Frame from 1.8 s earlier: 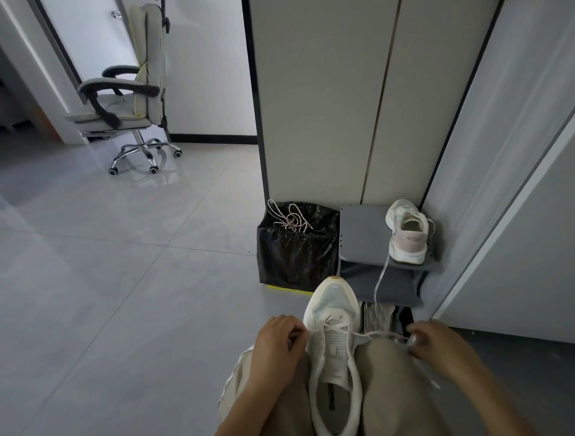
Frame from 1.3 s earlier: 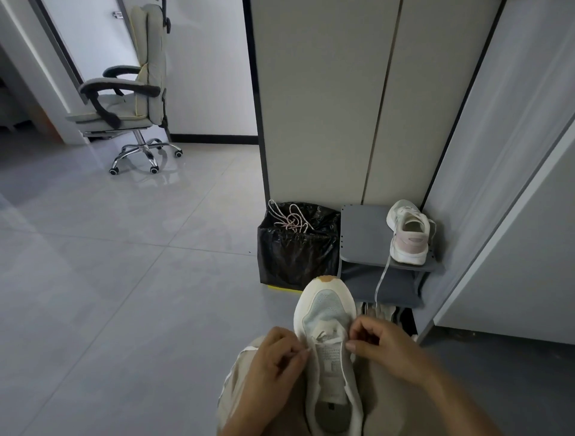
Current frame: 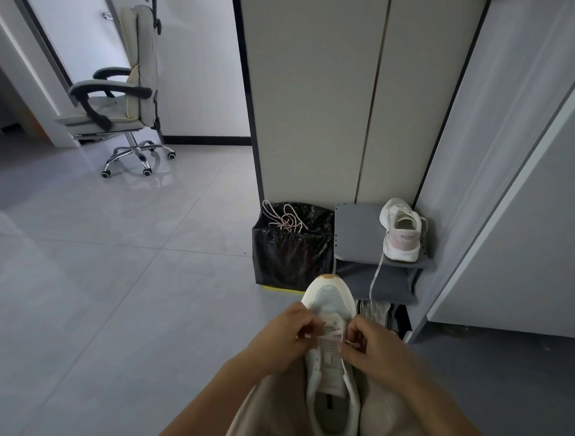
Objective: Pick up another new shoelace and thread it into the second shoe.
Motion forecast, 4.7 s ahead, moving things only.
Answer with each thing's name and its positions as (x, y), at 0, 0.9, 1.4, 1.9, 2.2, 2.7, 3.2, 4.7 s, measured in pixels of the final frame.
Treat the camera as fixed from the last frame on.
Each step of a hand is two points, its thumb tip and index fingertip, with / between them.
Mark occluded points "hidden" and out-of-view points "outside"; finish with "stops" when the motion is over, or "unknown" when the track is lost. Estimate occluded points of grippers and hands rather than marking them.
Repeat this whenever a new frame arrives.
white sneaker: (331, 358) (329, 352) (329, 356) (330, 351) (330, 361) (330, 361) (330, 361) (321, 370)
white shoelace: (331, 334) (328, 330) (328, 333) (357, 335) (349, 330) (355, 281) (338, 315) (323, 325)
left hand: (318, 335)/(322, 327) (333, 343)/(316, 325) (326, 372)/(317, 355) (306, 355)/(312, 348) (337, 312)/(352, 315) (229, 240)/(243, 241) (326, 311)/(341, 326) (306, 318)/(318, 317)
right hand: (334, 341)/(347, 340) (331, 342)/(351, 342) (337, 336)/(347, 343) (363, 337)/(361, 339) (334, 291)/(324, 291) (384, 291)/(381, 287) (311, 310)/(305, 295) (311, 355)/(321, 345)

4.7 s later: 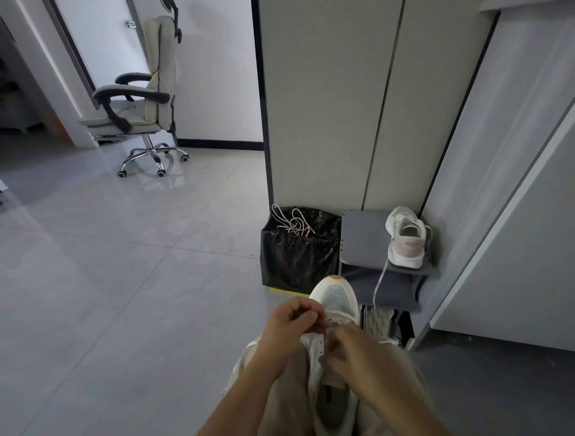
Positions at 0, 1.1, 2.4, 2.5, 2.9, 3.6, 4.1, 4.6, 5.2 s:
white sneaker: (323, 364) (335, 370) (325, 361) stops
white shoelace: (327, 322) (361, 326) (318, 329) (318, 328) (316, 329) (327, 334) (328, 333) (331, 330) (317, 336)
left hand: (311, 315)/(322, 314) (350, 350)/(352, 331) (318, 340)/(328, 338) (316, 342)/(326, 336) (309, 335)/(312, 341) (250, 338)/(256, 317) (261, 338)/(261, 343) (297, 342)/(305, 337) (314, 318)/(309, 335)
right hand: (315, 349)/(324, 340) (372, 311)/(371, 316) (319, 340)/(325, 348) (319, 340)/(325, 349) (314, 338)/(315, 346) (367, 313)/(365, 304) (360, 326)/(357, 322) (353, 329)/(350, 325) (325, 336)/(319, 337)

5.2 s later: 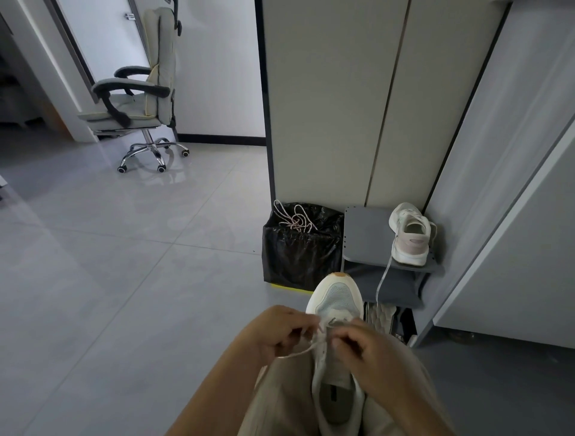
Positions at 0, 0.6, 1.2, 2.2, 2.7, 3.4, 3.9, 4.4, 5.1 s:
white sneaker: (331, 358) (337, 360) (337, 360) (337, 360) (337, 360) (339, 361) (344, 360) (344, 360) (338, 358)
white shoelace: (322, 334) (309, 303) (295, 312) (328, 321) (332, 325) (341, 330) (345, 330) (344, 330) (349, 340)
left hand: (318, 316)/(314, 333) (308, 245)/(321, 248) (280, 249)/(291, 247) (244, 293)/(230, 292) (341, 332)/(341, 316) (332, 328)/(334, 325) (343, 337)/(348, 338) (345, 330)/(345, 327) (281, 318)/(292, 321)
right hand: (330, 335)/(323, 336) (312, 324)/(307, 324) (300, 327)/(297, 314) (343, 306)/(338, 323) (334, 316)/(341, 338) (337, 339)/(351, 340) (354, 349)/(350, 346) (349, 345)/(345, 341) (492, 323)/(489, 343)

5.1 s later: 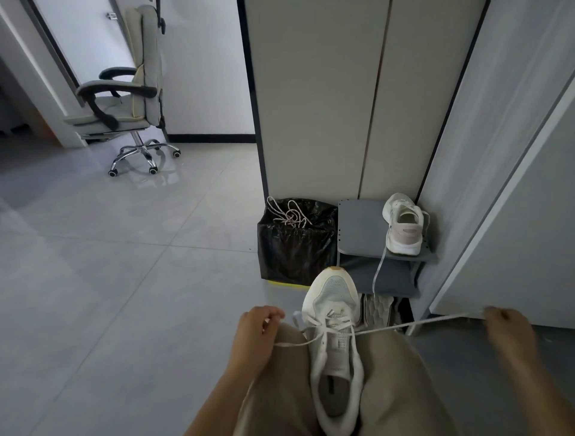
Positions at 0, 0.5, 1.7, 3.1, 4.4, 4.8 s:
white shoelace: (346, 332) (333, 328) (347, 330) (346, 319) (358, 321) (351, 301)
left hand: (277, 314)/(288, 317) (307, 336)/(305, 343) (313, 321)/(314, 339) (341, 307)/(331, 303) (324, 325)/(321, 324) (348, 308)/(350, 318)
right hand: (486, 308)/(483, 327) (368, 334)/(369, 342) (401, 317)/(399, 318) (351, 318)/(356, 328) (387, 301)/(384, 302) (366, 273)/(362, 267)

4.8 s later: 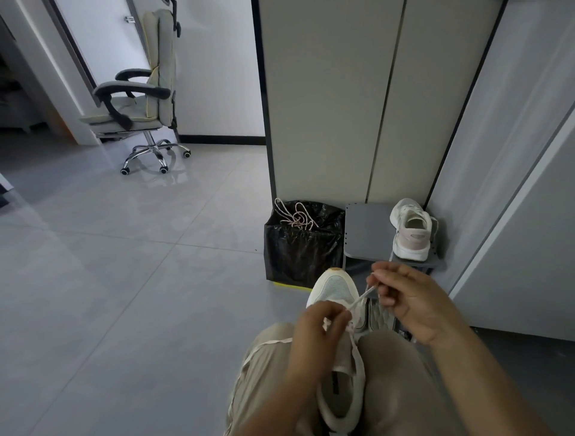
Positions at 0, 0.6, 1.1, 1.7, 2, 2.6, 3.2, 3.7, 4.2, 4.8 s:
white shoelace: (356, 304) (338, 316) (338, 313) (337, 321) (338, 324) (333, 321) (333, 322) (306, 339) (335, 325) (328, 329)
left hand: (353, 310)/(354, 320) (339, 295)/(339, 297) (342, 303)/(334, 297) (330, 353)/(327, 352) (333, 354)/(329, 358) (338, 357)/(333, 360) (326, 336)/(331, 339) (68, 370)/(69, 370) (331, 327)/(329, 324) (313, 325)/(312, 318)
right hand: (372, 276)/(368, 270) (334, 304)/(330, 292) (339, 316)/(335, 298) (342, 331)/(343, 331) (346, 336)/(348, 336) (337, 335)/(339, 336) (333, 335)/(333, 335) (351, 312)/(343, 296) (345, 330)/(342, 329) (339, 337)/(331, 323)

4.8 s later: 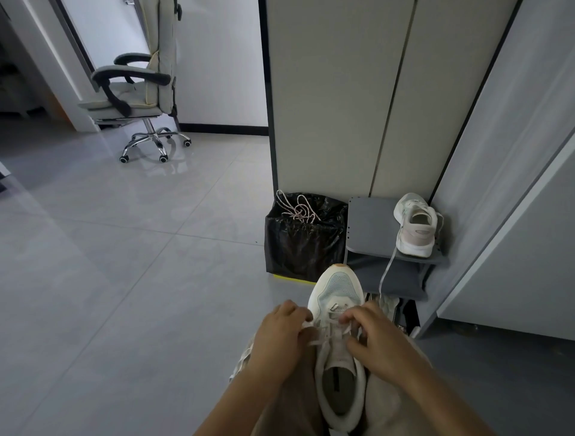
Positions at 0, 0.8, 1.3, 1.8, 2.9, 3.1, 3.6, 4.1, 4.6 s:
white shoelace: (331, 325) (337, 291) (335, 267) (323, 309) (337, 320) (339, 319) (344, 320) (344, 319) (346, 330)
left hand: (315, 321)/(314, 314) (295, 275)/(283, 265) (299, 302)/(305, 310) (317, 296)/(327, 296) (328, 328)/(333, 329) (326, 321)/(330, 321) (335, 320)/(339, 317) (340, 323)/(341, 321) (319, 336)/(312, 328)
right hand: (342, 333)/(334, 319) (359, 303)/(353, 309) (377, 242)/(367, 246) (325, 313)/(326, 314) (345, 353)/(353, 343) (349, 359)/(348, 343) (356, 334)/(350, 332) (347, 333)/(347, 333) (453, 310)/(456, 320)

